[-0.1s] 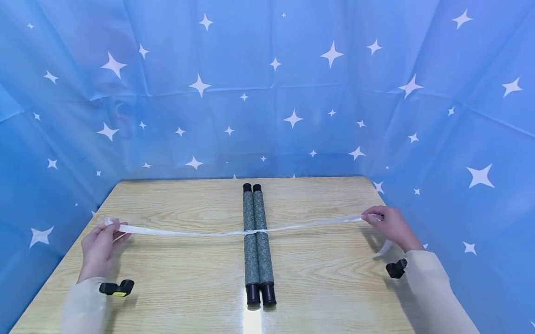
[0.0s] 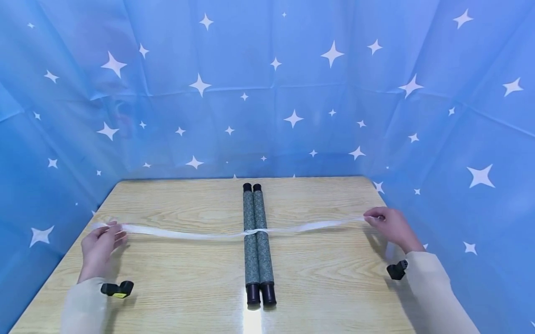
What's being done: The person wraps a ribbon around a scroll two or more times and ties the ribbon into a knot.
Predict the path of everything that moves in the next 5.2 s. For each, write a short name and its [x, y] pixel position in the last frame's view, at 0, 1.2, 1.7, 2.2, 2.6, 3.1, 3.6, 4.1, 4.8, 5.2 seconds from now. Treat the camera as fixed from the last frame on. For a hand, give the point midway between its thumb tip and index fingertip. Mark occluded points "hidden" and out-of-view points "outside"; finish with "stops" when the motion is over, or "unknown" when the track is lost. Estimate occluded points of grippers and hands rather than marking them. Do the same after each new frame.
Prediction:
left hand: [126, 225] [219, 240] [226, 246] [231, 236] [244, 225] [254, 218] [259, 218] stops
right hand: [371, 217] [357, 226] [358, 228] [354, 221] [339, 207] [314, 198] [292, 186] [265, 183] [265, 202] [271, 202]

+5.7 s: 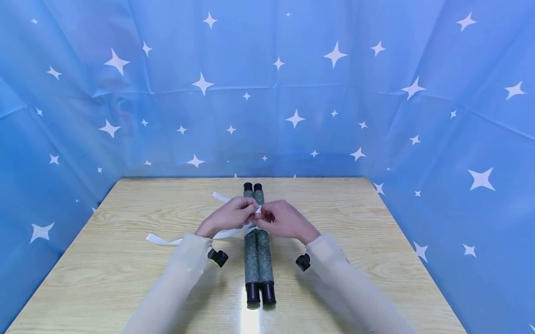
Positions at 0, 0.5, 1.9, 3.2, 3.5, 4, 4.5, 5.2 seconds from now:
left hand: [264, 211] [260, 209] [247, 212] [242, 222] [246, 224] [264, 237] [265, 251] [261, 216]

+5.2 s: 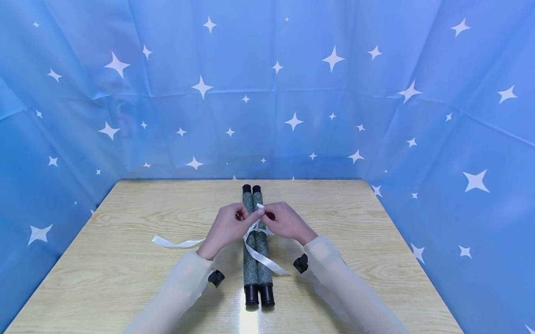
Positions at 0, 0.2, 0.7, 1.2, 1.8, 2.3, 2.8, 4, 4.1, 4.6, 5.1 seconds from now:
left hand: [260, 218] [265, 215] [253, 213] [248, 211] [242, 213] [238, 214] [231, 219] [229, 212] [231, 211] [259, 225] [265, 238]
right hand: [270, 219] [269, 221] [266, 222] [273, 251] [289, 266] [320, 260] [336, 263] [339, 247] [335, 243] [302, 224] [279, 224]

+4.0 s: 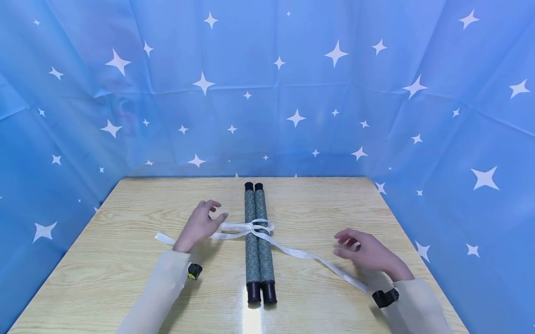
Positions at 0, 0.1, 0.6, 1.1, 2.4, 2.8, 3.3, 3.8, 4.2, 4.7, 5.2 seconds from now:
left hand: [231, 210] [233, 209] [261, 223] [268, 236] unknown
right hand: [342, 246] [338, 242] [305, 223] [282, 223] [270, 219] [273, 219] [268, 221] [273, 219] [275, 219] [279, 216] [297, 215]

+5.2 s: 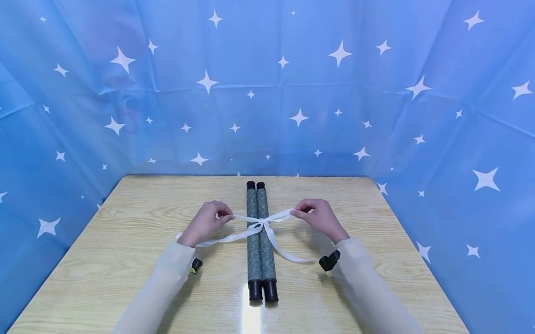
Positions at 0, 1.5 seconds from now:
right hand: [299, 213] [318, 222]

